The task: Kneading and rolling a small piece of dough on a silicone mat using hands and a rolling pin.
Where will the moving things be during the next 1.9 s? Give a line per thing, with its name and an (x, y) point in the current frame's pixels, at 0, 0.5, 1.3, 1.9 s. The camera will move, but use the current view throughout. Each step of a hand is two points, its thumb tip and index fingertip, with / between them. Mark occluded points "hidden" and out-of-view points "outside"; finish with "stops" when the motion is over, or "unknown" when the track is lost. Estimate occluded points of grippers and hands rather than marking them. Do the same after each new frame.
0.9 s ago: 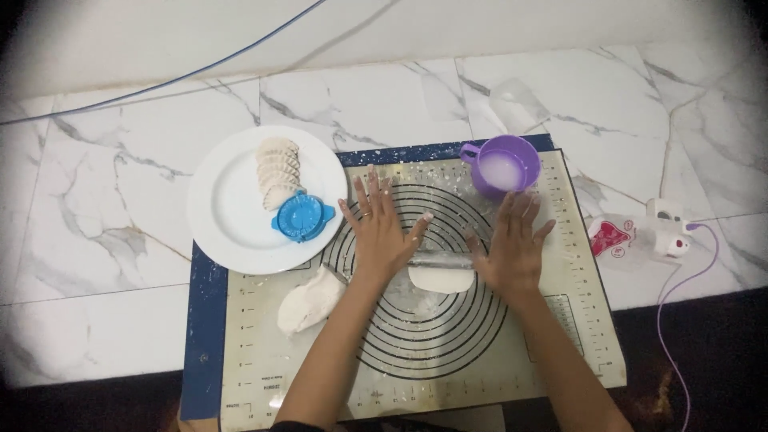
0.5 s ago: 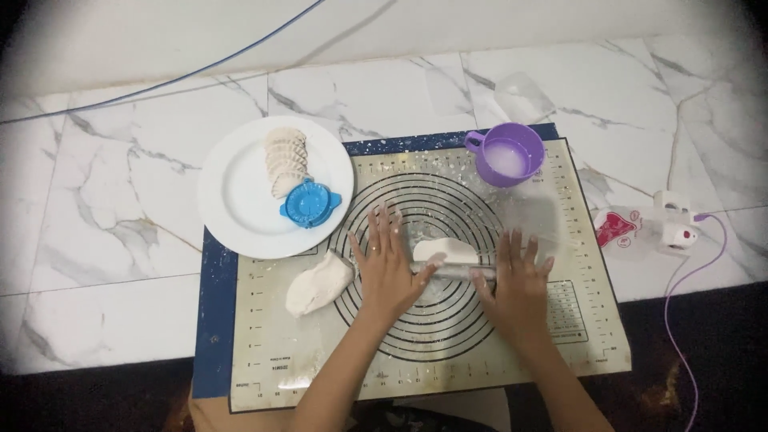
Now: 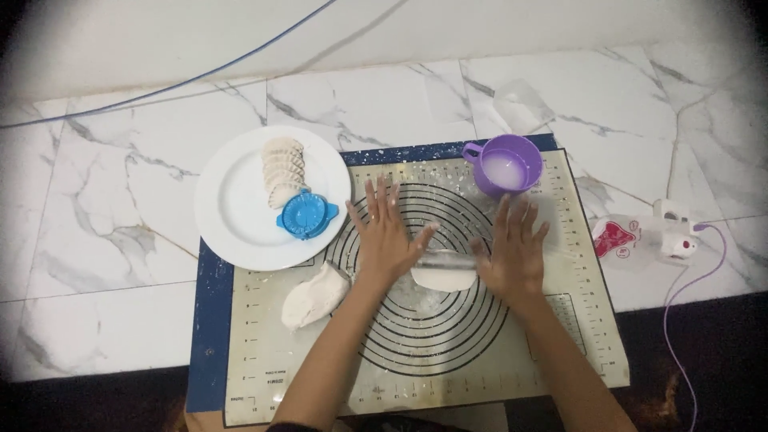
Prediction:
metal rolling pin: (449, 260) (453, 279) (472, 211) (473, 206)
left hand: (435, 221)/(395, 183) (431, 256)/(395, 216) (442, 261)/(400, 214) (434, 255)/(394, 215)
right hand: (474, 239)/(505, 197) (471, 280)/(484, 239) (515, 227)/(524, 214) (529, 245)/(537, 235)

